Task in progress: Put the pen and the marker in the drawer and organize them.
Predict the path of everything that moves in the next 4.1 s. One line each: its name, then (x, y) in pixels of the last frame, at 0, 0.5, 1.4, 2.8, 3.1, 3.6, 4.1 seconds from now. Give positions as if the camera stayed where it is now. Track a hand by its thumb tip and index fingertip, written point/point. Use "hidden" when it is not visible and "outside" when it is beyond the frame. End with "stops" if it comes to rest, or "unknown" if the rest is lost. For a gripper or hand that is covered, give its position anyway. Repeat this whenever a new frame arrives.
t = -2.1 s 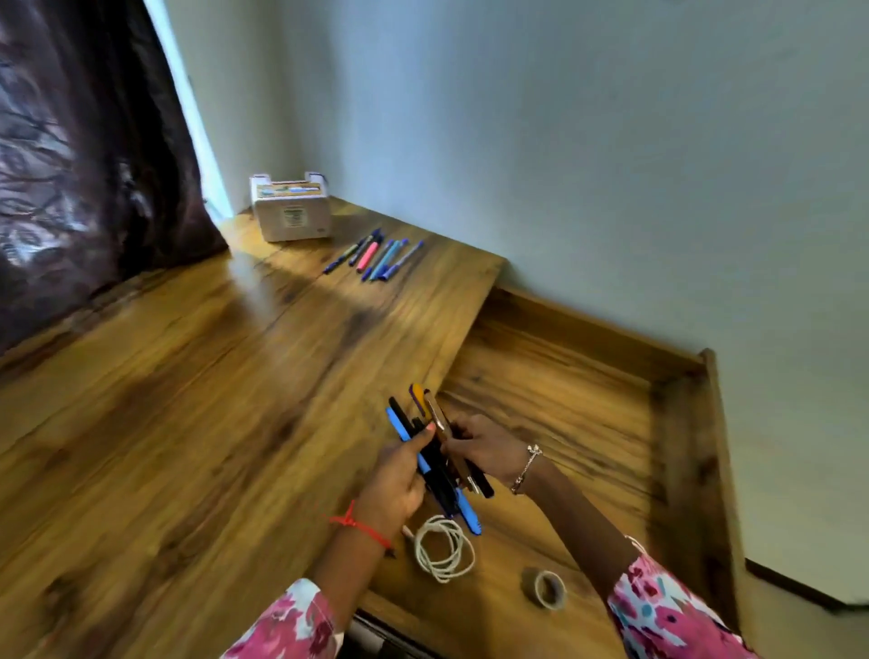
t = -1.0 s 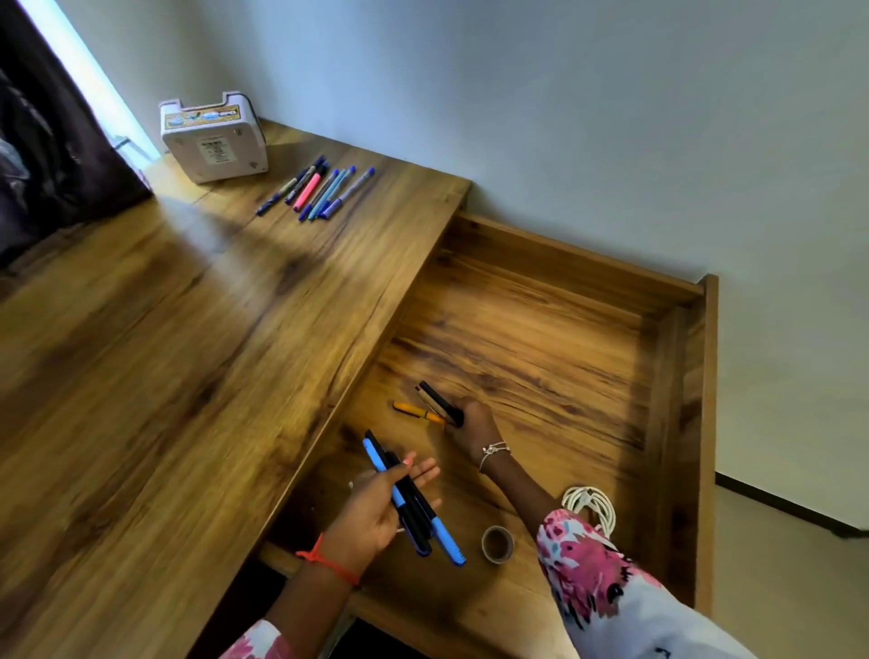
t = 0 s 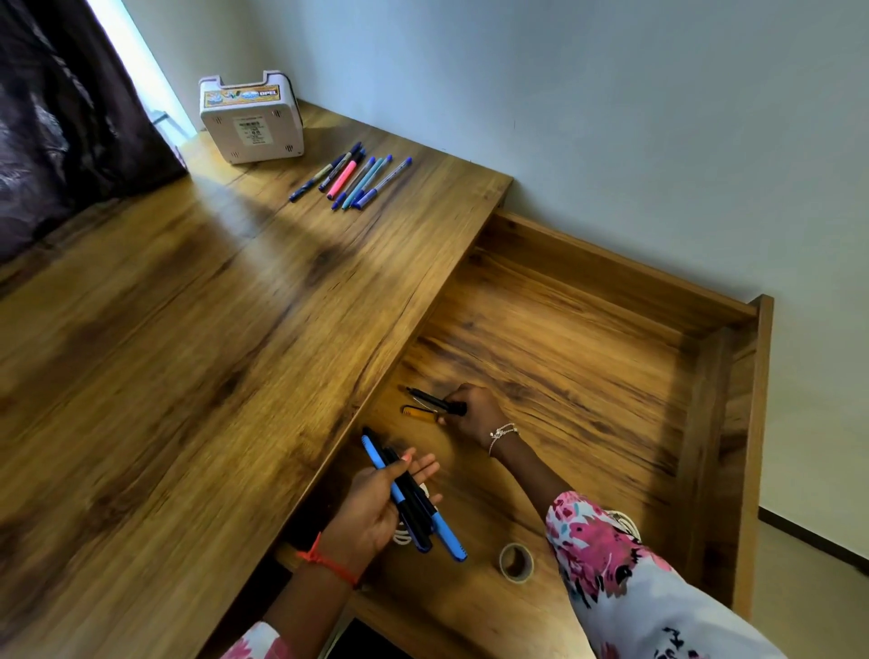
orange pen: (429, 414) (448, 424) stops
black marker with white lettering: (437, 401) (446, 385) (452, 398) stops
blue marker with black cap: (390, 482) (383, 477) (405, 435) (456, 383) stops
black marker with blue cap: (429, 510) (420, 500) (442, 444) (449, 356) (458, 361) (486, 378) (476, 368)
left hand: (411, 462)/(421, 452) (404, 455)/(413, 446) (408, 410)/(422, 398) (426, 422)/(424, 411) (424, 421)/(424, 411) (422, 424)/(419, 415) (418, 425)/(417, 415)
right hand: (441, 417)/(442, 406) (447, 398)/(445, 388) (412, 443)/(416, 436) (465, 372)/(462, 364) (469, 380)/(465, 369) (500, 408)/(497, 396) (467, 385)/(461, 373)

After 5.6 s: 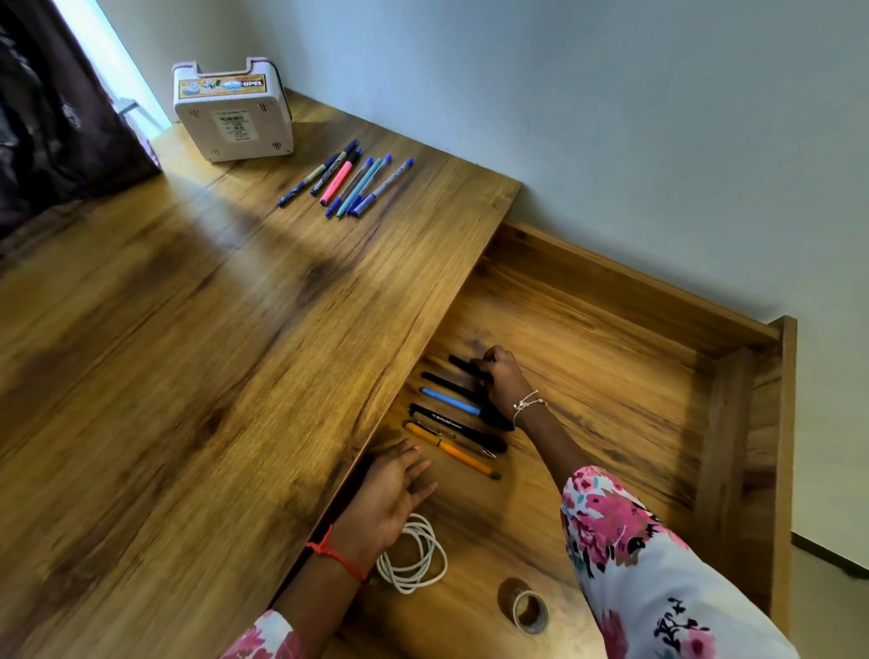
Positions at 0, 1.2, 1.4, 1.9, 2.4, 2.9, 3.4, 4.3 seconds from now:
blue and gold pen: (333, 169) (333, 169) (333, 169) (333, 169) (333, 169) (333, 169) (333, 169) (320, 185)
pink marker: (338, 181) (338, 181) (338, 181) (338, 181) (338, 181) (338, 181) (338, 181) (316, 164)
teal pen: (358, 187) (358, 187) (358, 187) (358, 187) (362, 214) (350, 183) (335, 170) (306, 157)
left hand: (420, 453)/(421, 438) (308, 287)/(275, 248) stops
right hand: (486, 380)/(472, 364) (387, 195)/(353, 172) (386, 186)/(369, 183) (373, 187)/(357, 181) (372, 210)/(363, 198) (352, 187)/(340, 175) (341, 180)/(339, 165) (311, 178)/(301, 159)

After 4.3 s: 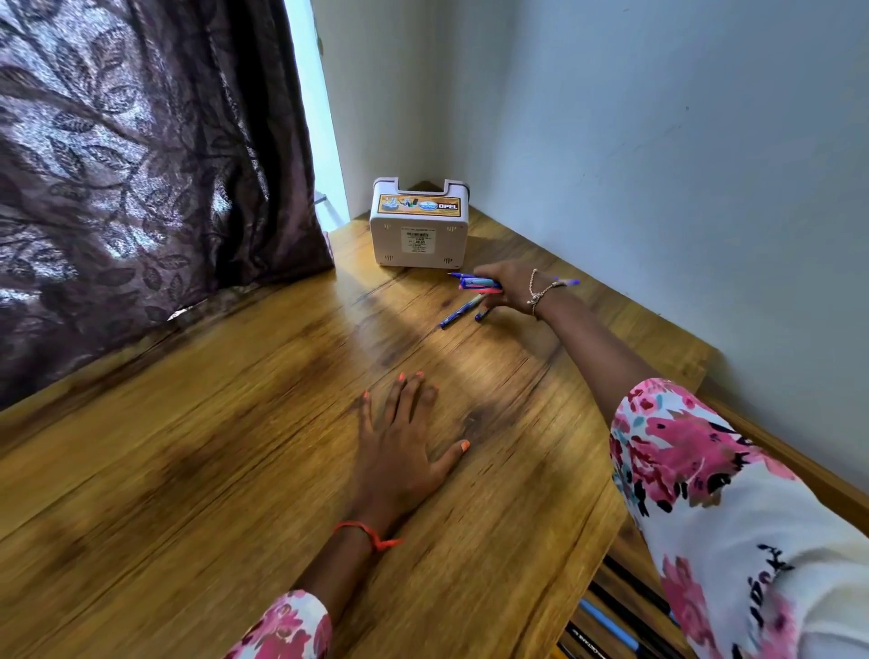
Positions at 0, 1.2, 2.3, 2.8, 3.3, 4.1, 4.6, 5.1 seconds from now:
blue and gold pen: (464, 310) outside outside outside outside outside outside outside
blue and gold pen: (486, 310) hidden outside outside outside stops
pink marker: (489, 291) outside outside outside outside outside outside outside
teal pen: (482, 283) outside outside outside outside outside outside outside
left hand: (465, 434)/(435, 374) (683, 639)/(673, 609) outside outside outside outside outside outside
right hand: (482, 305)/(474, 283) outside outside outside outside outside outside outside

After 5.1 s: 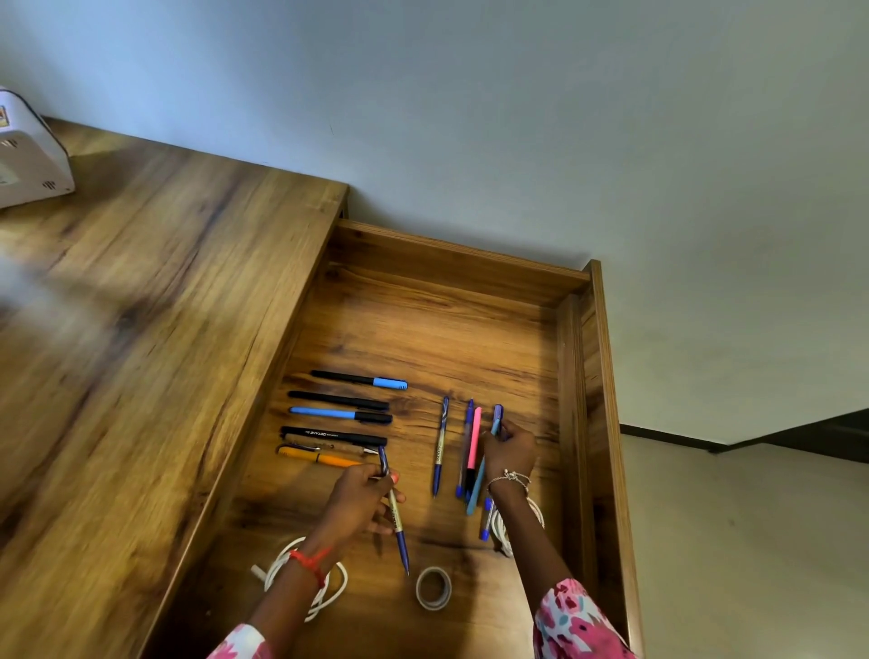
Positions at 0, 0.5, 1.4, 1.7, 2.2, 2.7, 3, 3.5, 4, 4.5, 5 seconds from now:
blue and gold pen: (394, 510) (393, 513) (397, 508) (413, 455) (437, 430) (432, 439) stops
pink marker: (472, 443) (472, 443) (472, 443) (472, 443) (472, 443) (472, 443) (472, 443) (472, 443) (472, 443) (474, 431) (472, 426)
teal pen: (479, 476) (479, 465) (479, 465) (479, 465) (479, 465) (479, 465) (479, 465) (480, 461) (494, 448) (496, 435) (496, 435)
clear pen with blue cap: hidden hidden (498, 452) (500, 439) (501, 430) (514, 435) (523, 445) stops
left hand: (394, 473)/(400, 475) (394, 478)/(400, 481) (400, 472)/(405, 471) (419, 464)/(426, 430) (433, 449)/(428, 410) (430, 462)/(429, 417) (434, 477)/(424, 425) (432, 481)/(410, 423) (430, 486)/(412, 424) (433, 485)/(418, 419) (425, 483)/(408, 417)
right hand: (485, 432)/(491, 422) (490, 449)/(499, 444) (512, 436)/(501, 424) (503, 445)/(491, 439) (504, 446)/(498, 428) (513, 434)/(509, 423) (522, 441)/(519, 427) (480, 466)/(475, 454) (497, 454)/(491, 440) (457, 473)/(454, 449) (451, 464)/(448, 432)

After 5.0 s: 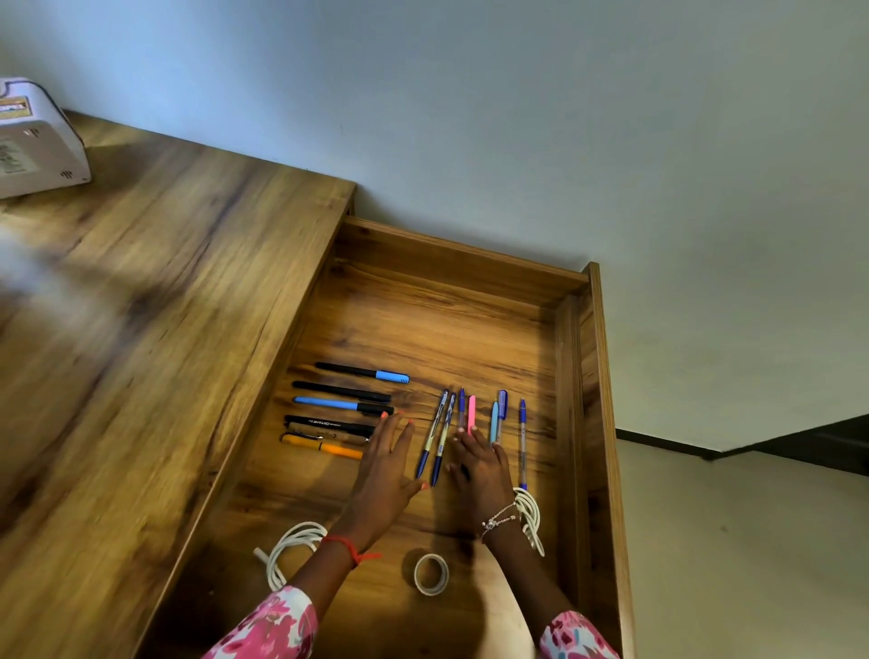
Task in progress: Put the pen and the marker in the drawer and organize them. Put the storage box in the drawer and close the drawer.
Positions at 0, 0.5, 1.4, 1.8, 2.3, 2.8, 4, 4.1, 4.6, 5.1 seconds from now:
pink plastic storage box: (37, 141) (37, 141) (37, 141) (48, 151) (64, 154) (63, 156) (327, 259) (371, 267) (413, 306) (395, 304)
left hand: (424, 473)/(410, 409) (368, 444)/(348, 381) (18, 346)/outside (23, 347)/outside (13, 344)/outside (14, 346)/outside (234, 245)/(243, 229) (290, 254)/(305, 246) (362, 295)/(370, 280) (351, 296)/(338, 283)
right hand: (450, 455)/(448, 425) (420, 422)/(418, 402) (66, 213)/(74, 193) outside outside/(5, 78) outside/(15, 60) (349, 295)/(346, 277) (395, 308)/(390, 287) (434, 337)/(436, 332) (415, 332)/(419, 314)

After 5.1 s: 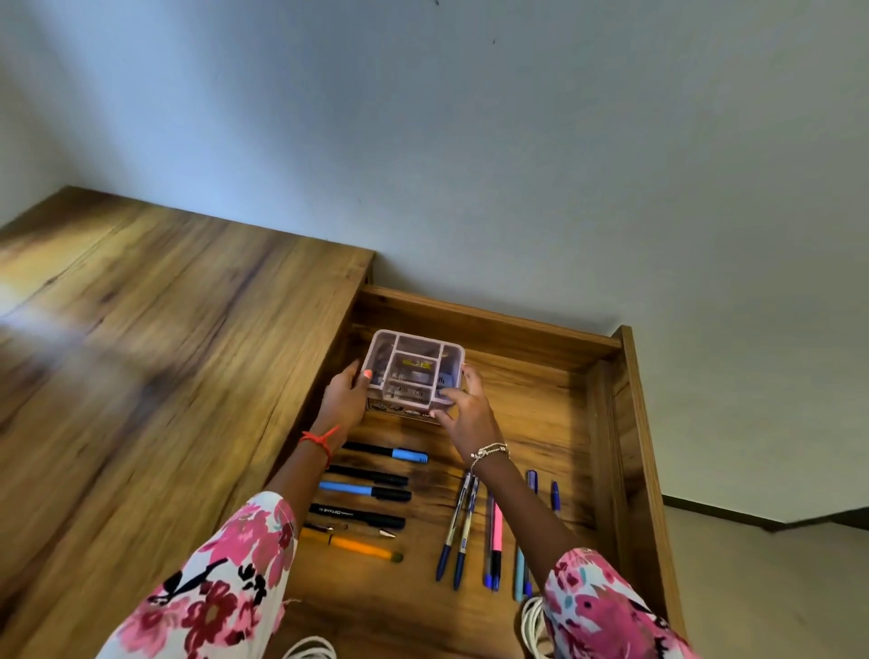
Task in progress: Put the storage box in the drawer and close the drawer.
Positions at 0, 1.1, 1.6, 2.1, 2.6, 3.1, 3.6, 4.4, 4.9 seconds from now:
wooden drawer: (468, 489) (468, 489) (468, 489) (463, 534) (429, 534) (357, 511) (313, 493) (288, 486) (283, 482)
left hand: (367, 370)/(354, 354) outside outside (726, 658)/(603, 636) (633, 628)/(559, 651) (452, 585)/(359, 597) (328, 554)/(224, 563) (277, 573)/(212, 541) (257, 569)/(209, 536)
right hand: (434, 408)/(438, 387) (483, 617)/(462, 562) (606, 556)/(579, 518) (647, 552)/(583, 507) (602, 540)/(544, 506) (465, 517)/(412, 465) (340, 478)/(286, 419) (298, 464)/(239, 426) (286, 452)/(236, 423)

